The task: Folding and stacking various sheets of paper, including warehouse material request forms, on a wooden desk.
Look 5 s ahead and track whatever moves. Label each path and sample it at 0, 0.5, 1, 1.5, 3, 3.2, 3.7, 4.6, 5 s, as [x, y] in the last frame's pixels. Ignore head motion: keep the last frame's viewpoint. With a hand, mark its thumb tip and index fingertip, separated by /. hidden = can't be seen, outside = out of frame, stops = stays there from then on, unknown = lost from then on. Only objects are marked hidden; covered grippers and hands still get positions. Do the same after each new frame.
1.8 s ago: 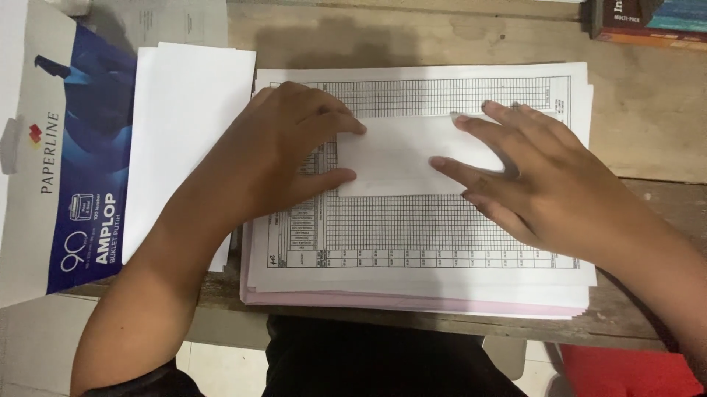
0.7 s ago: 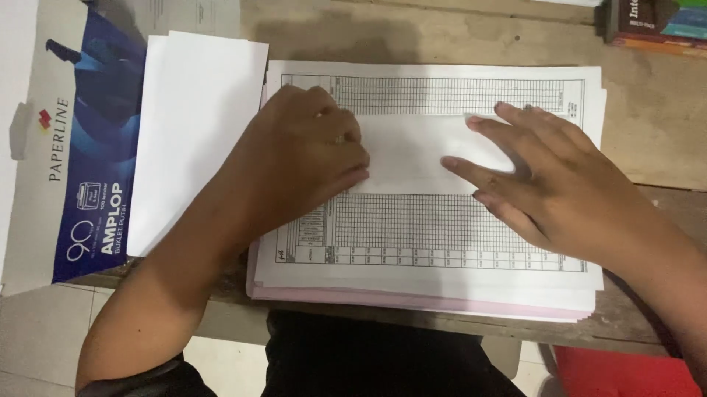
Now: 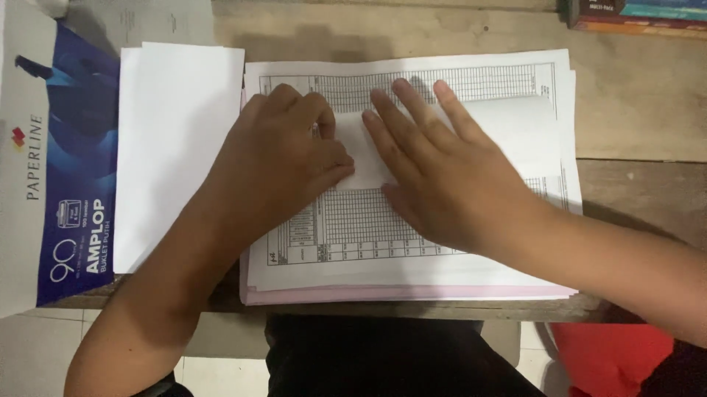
left hand: [350, 163]/[337, 166] [349, 162]/[333, 171] [351, 160]/[339, 167] [347, 160]/[333, 171] [368, 189]/[345, 154] [337, 146]/[351, 145] [360, 182]/[359, 149] [355, 146]/[368, 129] [362, 166]/[357, 108]
right hand: [381, 190]/[367, 117] [370, 174]/[365, 104] [362, 174]/[347, 108] [390, 174]/[383, 93] [523, 169]/[479, 117] [538, 156]/[496, 113] [509, 185]/[486, 125] [523, 150]/[500, 133] [460, 194]/[472, 146]

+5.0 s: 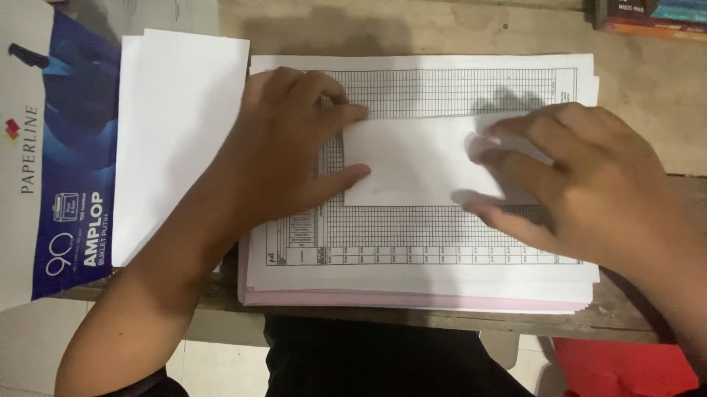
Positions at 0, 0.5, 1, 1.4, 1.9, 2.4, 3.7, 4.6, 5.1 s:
folded white request form: [453, 161] [445, 149] [442, 186] [443, 178] [440, 189] [432, 192] [436, 192] [430, 198] [428, 196]
left hand: [364, 171]/[362, 111] [365, 148]/[354, 68] [372, 158]/[366, 160] [365, 140]/[363, 129] [371, 145]/[352, 152] [372, 143]/[368, 152] [368, 145]/[371, 149] [370, 146]/[363, 155] [370, 140]/[365, 150]
right hand: [464, 205]/[480, 158] [460, 137]/[454, 125] [456, 111]/[469, 131] [464, 92]/[451, 101] [456, 91]/[462, 133] [438, 119]/[436, 117] [469, 84]/[464, 115] [463, 86]/[455, 118] [463, 86]/[452, 114]

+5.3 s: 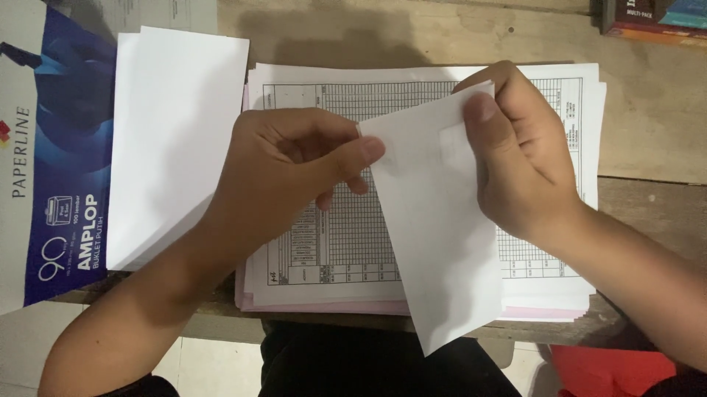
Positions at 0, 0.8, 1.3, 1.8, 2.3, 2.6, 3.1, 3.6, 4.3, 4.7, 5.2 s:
folded white request form: [437, 210] [458, 231] [460, 268] [462, 259] [443, 188] [430, 148] [445, 130] [450, 98] [475, 101] [458, 110] [519, 111]
left hand: [378, 148]/[375, 158] [379, 144]/[368, 158] [394, 162]/[389, 160] [405, 160]/[396, 167] [348, 92]/[335, 97] [318, 63]/[305, 99] [304, 62]/[325, 102] [337, 85]/outside [334, 101]/[276, 133] [334, 92]/[310, 107] [491, 225]/[511, 128]
right hand: [481, 98]/[468, 125] [464, 90]/[488, 152] [414, 144]/[431, 188] [402, 169]/[398, 195] [456, 153]/[445, 168] [511, 119]/[497, 136] [571, 102]/[561, 109] [594, 113]/[579, 91] [613, 96]/[599, 100] [605, 82]/[601, 117] [593, 144]/[584, 143]

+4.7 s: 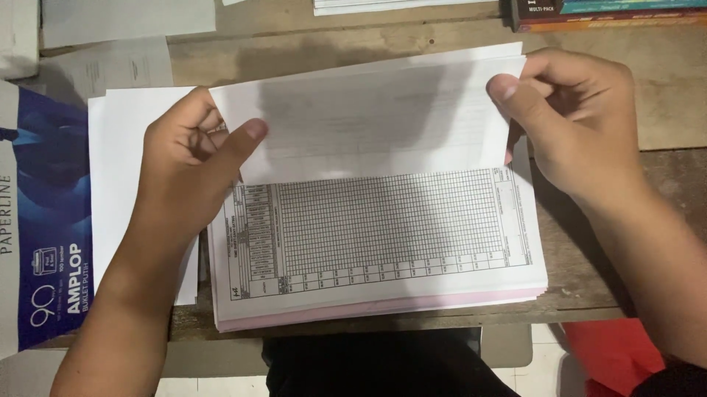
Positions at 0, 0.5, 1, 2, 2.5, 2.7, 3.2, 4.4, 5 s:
folded white request form: [370, 121] [417, 114] [422, 207] [427, 225] [428, 219] [426, 218] [426, 226] [416, 107] [406, 90]
left hand: [260, 122]/[242, 138] [398, 216]/[379, 132] [411, 159]/[424, 132] [393, 159]/[407, 136] [390, 143]/[391, 158] [389, 146]/[384, 164] [408, 167]/[412, 149] [299, 79]/[312, 85] [287, 80]/[304, 85]
right hand: [491, 77]/[499, 107] [484, 132]/[476, 133] [466, 132]/[480, 147] [457, 120]/[465, 126] [459, 120]/[470, 122] [459, 118]/[469, 121] [450, 134]/[453, 126] [496, 98]/[506, 88] [531, 45]/[541, 84]

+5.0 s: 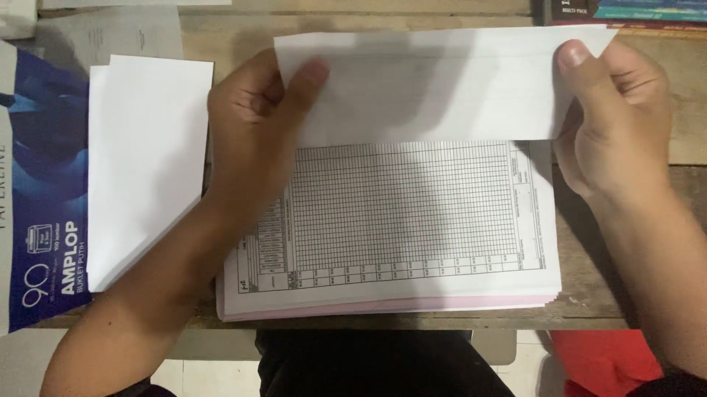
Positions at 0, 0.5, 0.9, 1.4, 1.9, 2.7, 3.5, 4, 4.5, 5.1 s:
folded white request form: [436, 86] [441, 86] [453, 78] [453, 70] [450, 78] [445, 187] [453, 188] [449, 205] [403, 282] [411, 289]
left hand: [318, 65]/[331, 72] [323, 73]/[340, 58] [322, 78]/[334, 81] [308, 67]/[313, 41] [318, 77]/[320, 53] [370, 134]/[373, 130] [367, 122]/[342, 157] [373, 134]/[350, 161] [383, 191]/[362, 197] [401, 201]/[371, 218]
right hand: [569, 49]/[573, 91] [575, 48]/[565, 44] [617, 40]/[617, 30] [642, 26]/outside [633, 27]/[638, 39] [386, 95]/[393, 109] [431, 68]/[436, 85] [419, 80]/[418, 104] [391, 180]/[399, 194] [388, 175]/[401, 198]

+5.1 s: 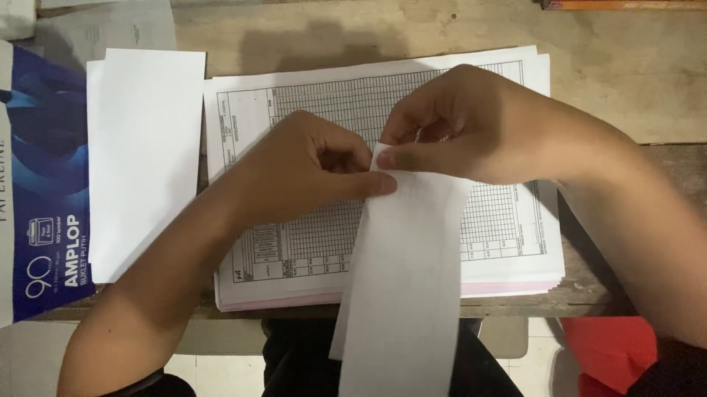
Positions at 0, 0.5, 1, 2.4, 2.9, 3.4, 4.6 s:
folded white request form: [407, 276] [411, 251] [422, 210] [428, 58] [426, 20] [427, 23] [393, 53]
left hand: [394, 186]/[365, 205] [386, 198]/[382, 203] [386, 203]/[384, 206] [331, 100]/[327, 114] [328, 77]/[340, 83] [312, 58]/[325, 80] [254, 22]/outside
right hand: [381, 160]/[395, 183] [395, 137]/[413, 157] [428, 94]/[433, 103] unknown

